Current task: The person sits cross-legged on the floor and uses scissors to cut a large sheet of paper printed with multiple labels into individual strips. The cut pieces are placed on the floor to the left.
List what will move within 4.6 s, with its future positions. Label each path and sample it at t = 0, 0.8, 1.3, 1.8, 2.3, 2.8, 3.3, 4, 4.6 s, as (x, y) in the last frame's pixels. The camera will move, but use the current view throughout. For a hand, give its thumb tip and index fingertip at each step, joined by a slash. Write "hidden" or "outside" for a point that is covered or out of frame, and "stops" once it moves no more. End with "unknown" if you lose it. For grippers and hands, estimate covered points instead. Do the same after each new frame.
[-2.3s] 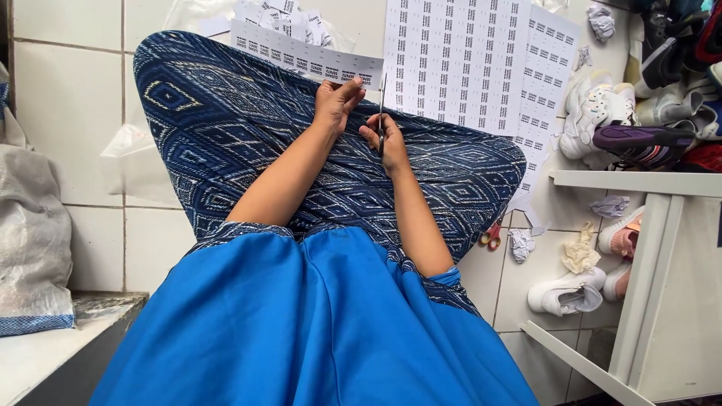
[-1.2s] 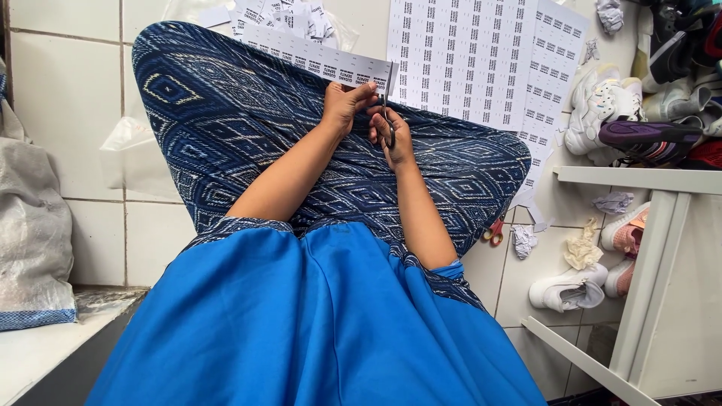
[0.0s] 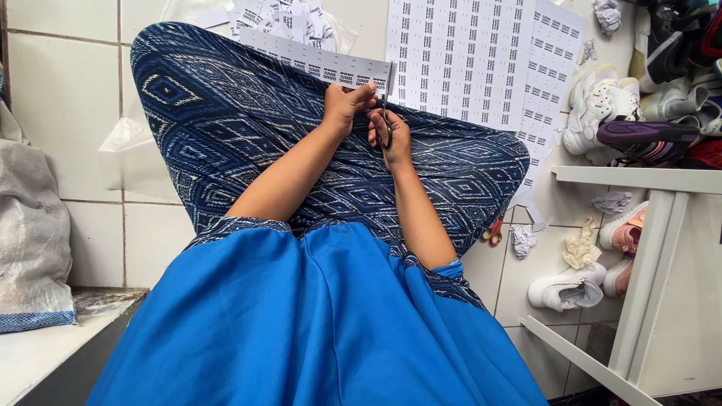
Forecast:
black-handled scissors: (385, 112) (386, 109) (387, 111) (424, 105) (432, 105) (374, 118) (371, 122) (377, 111) (378, 110)
strip of printed labels: (317, 61) (316, 60) (316, 64) (354, 25) (417, 53) (396, 85) (400, 60) (411, 80) (411, 77)
left hand: (377, 86)/(369, 87) (379, 91)/(371, 89) (376, 93)/(368, 90) (389, 68)/(384, 63) (376, 55)/(382, 46) (348, 69)/(350, 46) (354, 67)/(348, 51) (369, 84)/(364, 64) (370, 84)/(364, 66)
right hand: (373, 111)/(371, 112) (374, 108)/(372, 116) (373, 109)/(374, 118) (410, 103)/(405, 98) (410, 103)/(413, 101) (358, 137)/(359, 129) (358, 136)/(359, 137) (369, 117)/(361, 118) (370, 117)/(362, 117)

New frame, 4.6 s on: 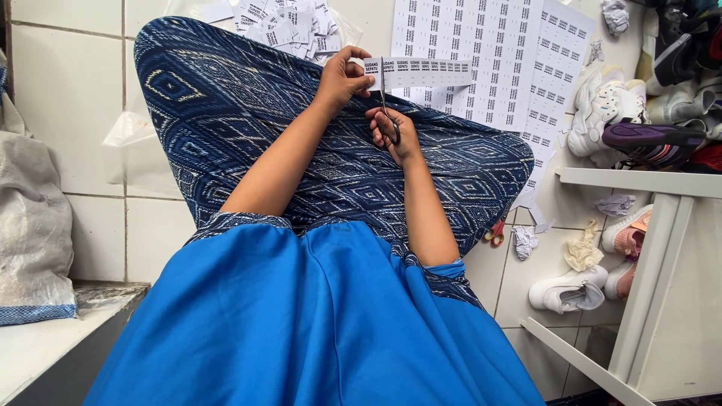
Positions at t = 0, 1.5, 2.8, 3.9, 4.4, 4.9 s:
left hand: (376, 79)/(370, 61) (373, 80)/(362, 84) (367, 99)/(367, 88) (358, 71)/(356, 72) (370, 82)/(364, 83) (375, 82)/(363, 86)
right hand: (375, 112)/(367, 113) (370, 115)/(370, 123) (380, 115)/(373, 115) (368, 117)/(363, 128) (372, 110)/(364, 118) (375, 110)/(364, 117)

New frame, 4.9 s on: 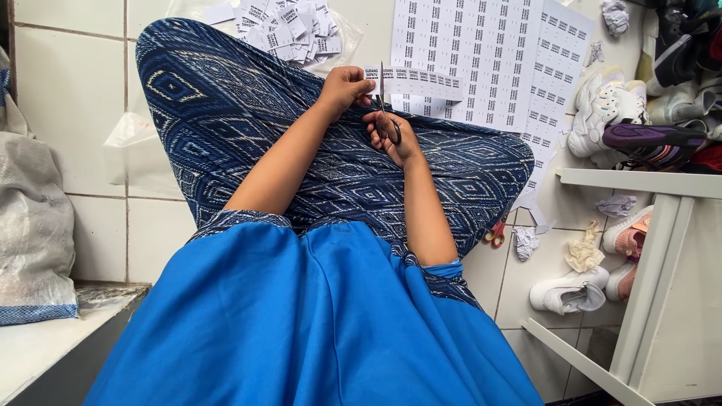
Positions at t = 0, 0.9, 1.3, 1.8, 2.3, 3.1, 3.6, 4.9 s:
black-handled scissors: (382, 107) (382, 109) (385, 109) (393, 108) (397, 109) (380, 117) (380, 112) (382, 108)
strip of printed labels: (413, 83) (414, 82) (421, 89) (421, 89) (412, 87) (399, 57) (400, 68) (406, 77)
small printed paper label: hidden hidden (374, 85) (322, 61) hidden hidden hidden hidden
left hand: (376, 83)/(364, 87) (378, 84)/(363, 87) (377, 88)/(366, 90) (331, 66)/(315, 55) (368, 112)/(368, 112) (355, 77)/(355, 47) (365, 73)/(365, 54) (374, 82)/(368, 65)
right hand: (376, 111)/(365, 118) (372, 112)/(370, 124) (374, 111)/(373, 124) (382, 114)/(372, 113) (385, 115)/(378, 115) (364, 128)/(365, 129) (367, 120)/(365, 125) (372, 112)/(369, 124)

